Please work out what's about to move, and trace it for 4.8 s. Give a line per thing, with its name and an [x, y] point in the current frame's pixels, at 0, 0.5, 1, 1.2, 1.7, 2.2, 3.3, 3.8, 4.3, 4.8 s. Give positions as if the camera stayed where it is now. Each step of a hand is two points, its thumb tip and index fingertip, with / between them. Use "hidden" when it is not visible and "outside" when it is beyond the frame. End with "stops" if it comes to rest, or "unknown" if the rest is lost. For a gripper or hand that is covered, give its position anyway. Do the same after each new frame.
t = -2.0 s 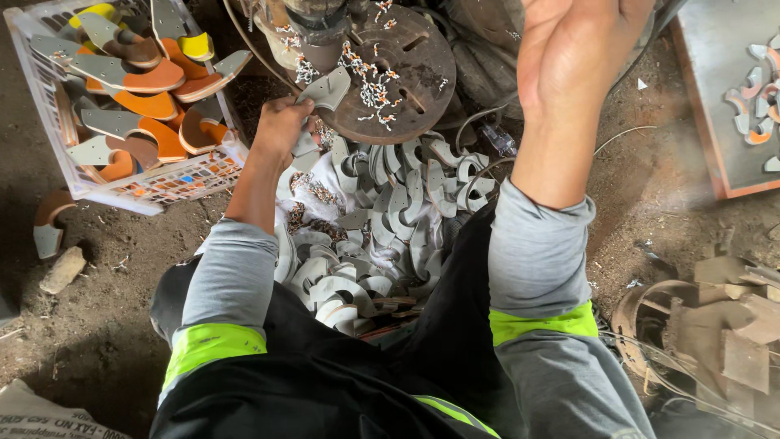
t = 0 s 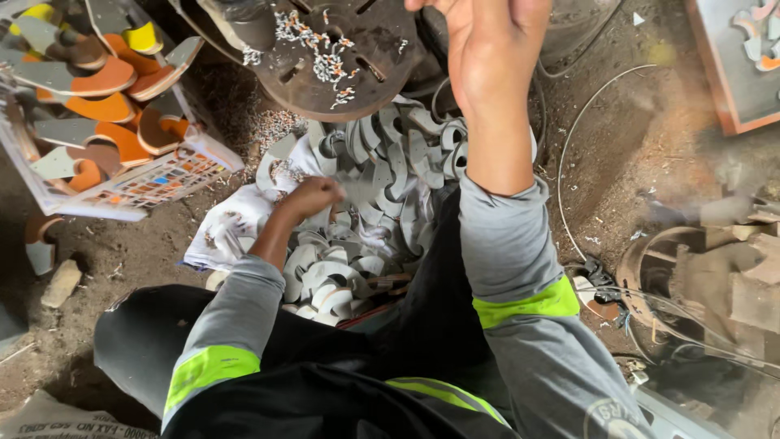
blue drill press lever handle: hidden hidden outside outside hidden hidden outside outside outside [488, 17]
curved grey flat piece: hidden hidden hidden hidden hidden [319, 157] [256, 97] stops
left hand: [340, 189]/[339, 190] [348, 225]/[337, 208] [354, 222]/[328, 211] [357, 222]/[332, 209] [364, 226]/[363, 219] [297, 163]/[308, 157] [245, 107]/[248, 116] stops

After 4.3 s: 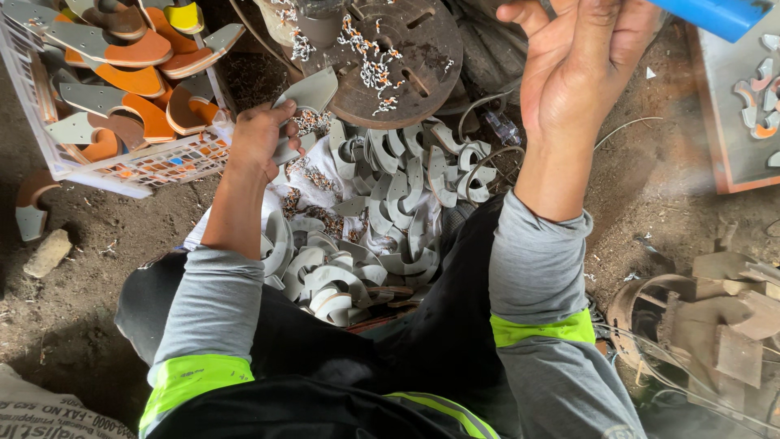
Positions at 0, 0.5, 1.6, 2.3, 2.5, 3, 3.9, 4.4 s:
blue drill press lever handle: [707, 12] [556, 64] hidden outside outside outside outside outside
curved grey flat piece: [306, 95] [308, 94] [369, 206] [350, 117] [330, 112] [346, 128] [328, 87] [329, 86]
left hand: [293, 103]/[296, 112] [293, 99]/[298, 111] [363, 211]/[361, 208] [327, 125]/[332, 135] [315, 120]/[323, 127] [330, 128]/[335, 136] [312, 92]/[317, 101] [313, 90]/[317, 101]
right hand: outside [578, 42]/[547, 34] unknown

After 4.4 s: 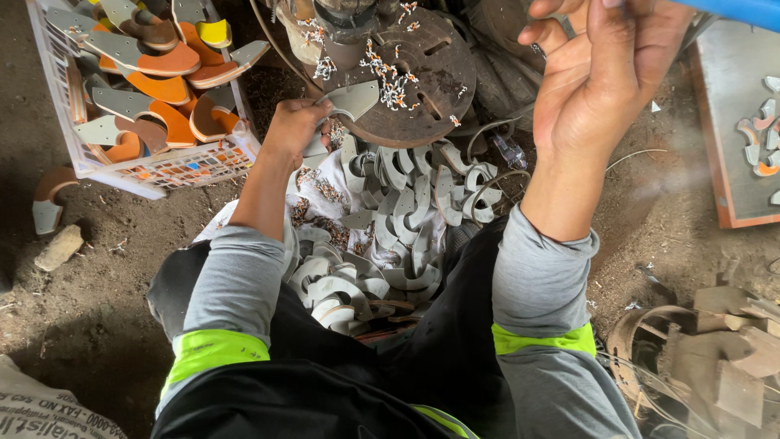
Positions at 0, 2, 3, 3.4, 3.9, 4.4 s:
blue drill press lever handle: [737, 9] hidden [759, 26] [737, 20] [741, 22] [462, 72]
curved grey flat piece: [346, 101] [339, 88] [337, 84] [337, 87] [338, 82] [339, 88]
left hand: [330, 104]/[333, 114] [321, 94]/[326, 106] [317, 92]/[324, 95] [317, 89]/[324, 94] [318, 91]/[324, 96] [319, 92]/[322, 106]
right hand: [611, 2]/outside outside [612, 1]/outside [611, 6]/outside [611, 8]/outside [509, 109]/[484, 118]

